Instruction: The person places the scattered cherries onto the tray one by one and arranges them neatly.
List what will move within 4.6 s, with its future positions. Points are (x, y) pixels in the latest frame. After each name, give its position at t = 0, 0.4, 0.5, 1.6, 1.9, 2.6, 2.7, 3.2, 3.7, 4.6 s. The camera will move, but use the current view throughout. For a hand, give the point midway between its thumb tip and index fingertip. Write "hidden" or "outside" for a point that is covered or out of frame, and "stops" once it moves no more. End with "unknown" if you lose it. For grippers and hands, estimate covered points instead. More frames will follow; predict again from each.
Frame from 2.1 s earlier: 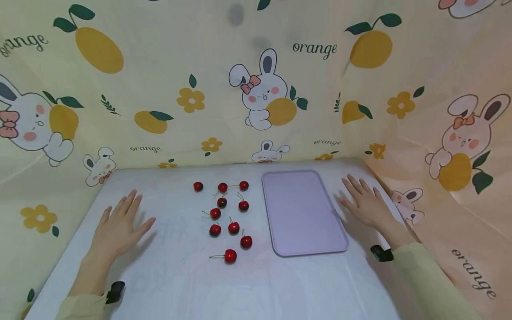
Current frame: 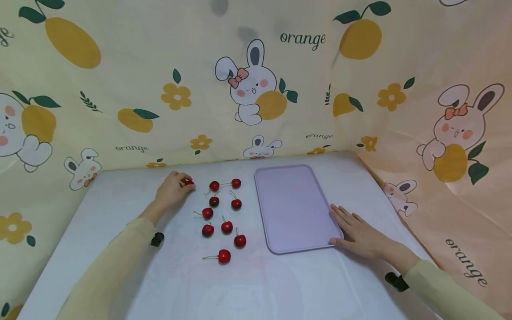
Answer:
red cherry: (189, 183) (189, 183) (189, 184) (214, 168) (234, 165) (263, 171) (264, 171) (262, 173) stops
left hand: (197, 184) (198, 184) (198, 184) (220, 167) (240, 165) (270, 173) (271, 173) (269, 174) (268, 174) (253, 168)

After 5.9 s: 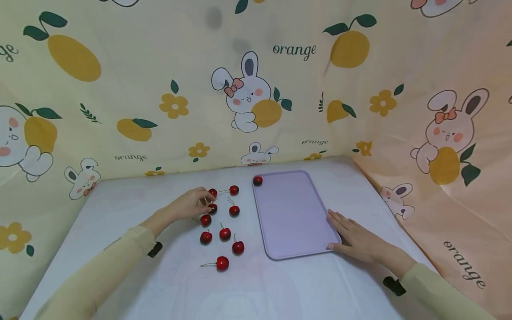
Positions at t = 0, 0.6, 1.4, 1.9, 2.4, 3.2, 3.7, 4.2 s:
dark red cherry: (213, 209) (214, 209) (214, 208) (218, 199) (232, 188) (250, 174) (263, 173) (268, 174)
left hand: (218, 206) (221, 209) (221, 209) (225, 200) (238, 191) (257, 175) (268, 173) (274, 174)

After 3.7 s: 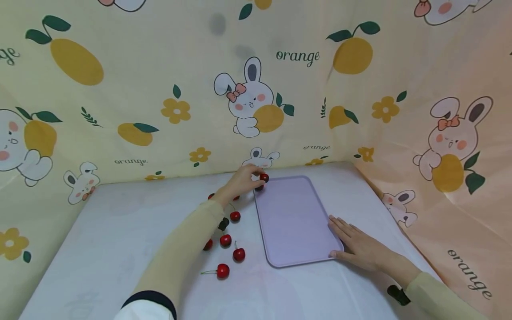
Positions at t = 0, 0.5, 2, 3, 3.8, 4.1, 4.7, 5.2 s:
dark red cherry: (264, 178) (270, 179) (273, 186) stops
left hand: (270, 178) (276, 179) (278, 185) (268, 185) (245, 211) (243, 214) (243, 219) (243, 219)

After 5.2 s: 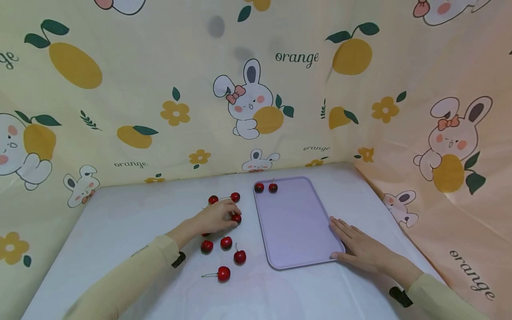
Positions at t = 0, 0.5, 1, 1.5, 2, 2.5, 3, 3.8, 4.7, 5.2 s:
red cherry: (236, 219) (237, 218) (243, 205) (256, 197) (265, 186) (271, 181) (281, 181) (286, 182) (288, 185) (287, 186)
left hand: (244, 220) (244, 219) (251, 208) (263, 198) (272, 188) (279, 182) (287, 181) (293, 182) stops

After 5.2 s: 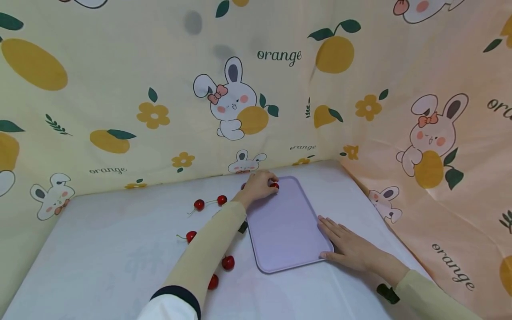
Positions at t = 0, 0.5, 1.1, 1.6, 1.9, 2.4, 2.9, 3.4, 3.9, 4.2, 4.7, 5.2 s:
red cherry: (199, 204) (199, 204) (199, 204) (199, 204) (199, 204) (199, 206) (198, 209) (200, 211) (201, 211) (209, 206) (231, 201) (246, 204)
left hand: (283, 185) (276, 178) (242, 188) (210, 197) (204, 201) (205, 204) (203, 207) (206, 212) (209, 212) (217, 206) (238, 203) (252, 204)

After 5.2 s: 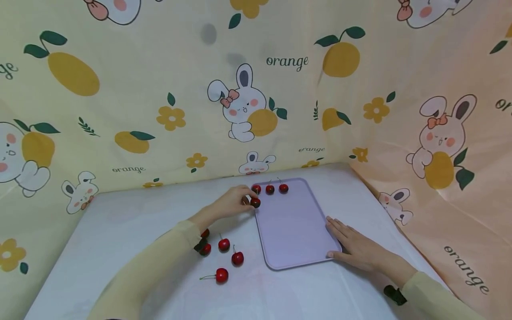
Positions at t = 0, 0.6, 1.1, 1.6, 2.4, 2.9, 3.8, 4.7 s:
left hand: (261, 203) (265, 208) (266, 208) (265, 206) (240, 189) (240, 197) (240, 201) (243, 197)

